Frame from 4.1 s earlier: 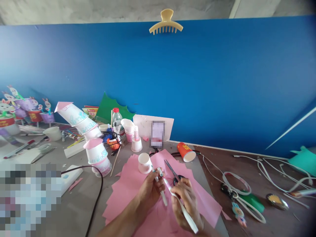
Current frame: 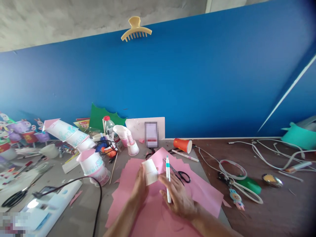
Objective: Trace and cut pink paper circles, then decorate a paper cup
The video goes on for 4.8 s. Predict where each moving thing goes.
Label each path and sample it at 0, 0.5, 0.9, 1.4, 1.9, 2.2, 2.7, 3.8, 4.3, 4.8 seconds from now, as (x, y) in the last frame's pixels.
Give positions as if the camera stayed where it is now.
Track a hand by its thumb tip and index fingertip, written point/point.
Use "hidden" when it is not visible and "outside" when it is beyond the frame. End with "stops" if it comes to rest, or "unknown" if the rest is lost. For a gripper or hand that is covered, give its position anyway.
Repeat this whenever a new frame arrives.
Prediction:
white marker with teal band: (168, 180) (177, 182) (171, 197) (172, 196) (170, 195) (170, 195) (171, 195) (174, 192) stops
right hand: (165, 187)/(158, 175) (175, 189)/(170, 180) (167, 193)/(160, 188) (167, 191)/(161, 188) (165, 191)/(159, 187) (164, 191)/(159, 187) (165, 191)/(160, 187) (167, 186)/(163, 185) (167, 185)/(163, 187) (169, 184)/(165, 187)

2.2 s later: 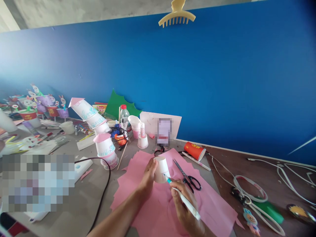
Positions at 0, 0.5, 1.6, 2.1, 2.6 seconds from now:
right hand: (175, 191)/(170, 185) (176, 190)/(170, 186) (178, 187)/(173, 185) stops

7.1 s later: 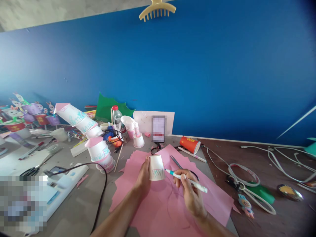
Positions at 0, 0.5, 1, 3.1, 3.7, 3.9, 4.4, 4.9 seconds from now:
white marker with teal band: (186, 180) (187, 182) (186, 181) (184, 184) (184, 184) (180, 184) (183, 184) (187, 187)
right hand: (183, 174)/(175, 176) (184, 174)/(176, 180) (184, 173)/(176, 181) (182, 179)/(174, 178) (180, 178)/(174, 179) (176, 180)/(170, 179) (179, 178)/(173, 179) (180, 178)/(175, 185)

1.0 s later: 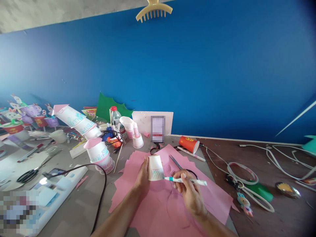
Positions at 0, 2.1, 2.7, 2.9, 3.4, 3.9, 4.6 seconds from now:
white marker with teal band: (185, 180) (182, 184) (183, 184) (179, 184) (182, 183) (185, 187) (182, 191)
right hand: (182, 173)/(175, 180) (181, 179)/(173, 178) (179, 178)/(173, 178) (175, 180)/(169, 179) (178, 178)/(172, 179) (179, 178)/(174, 185) (176, 182)/(172, 188)

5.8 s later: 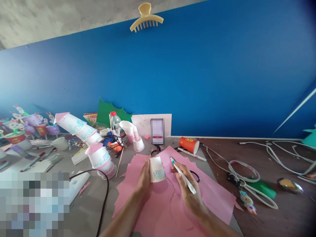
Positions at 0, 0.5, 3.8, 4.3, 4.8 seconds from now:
white marker with teal band: (183, 175) (179, 179) (181, 191) stops
right hand: (179, 173)/(174, 164) (172, 179)/(169, 167) (175, 184)/(169, 183) stops

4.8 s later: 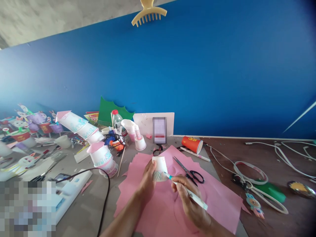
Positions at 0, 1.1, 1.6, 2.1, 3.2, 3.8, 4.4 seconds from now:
white marker with teal band: (186, 191) (186, 191) (187, 189) (189, 187) stops
right hand: (179, 183)/(172, 182) (179, 183)/(172, 183) (179, 180)/(172, 182) (182, 178)/(175, 180) stops

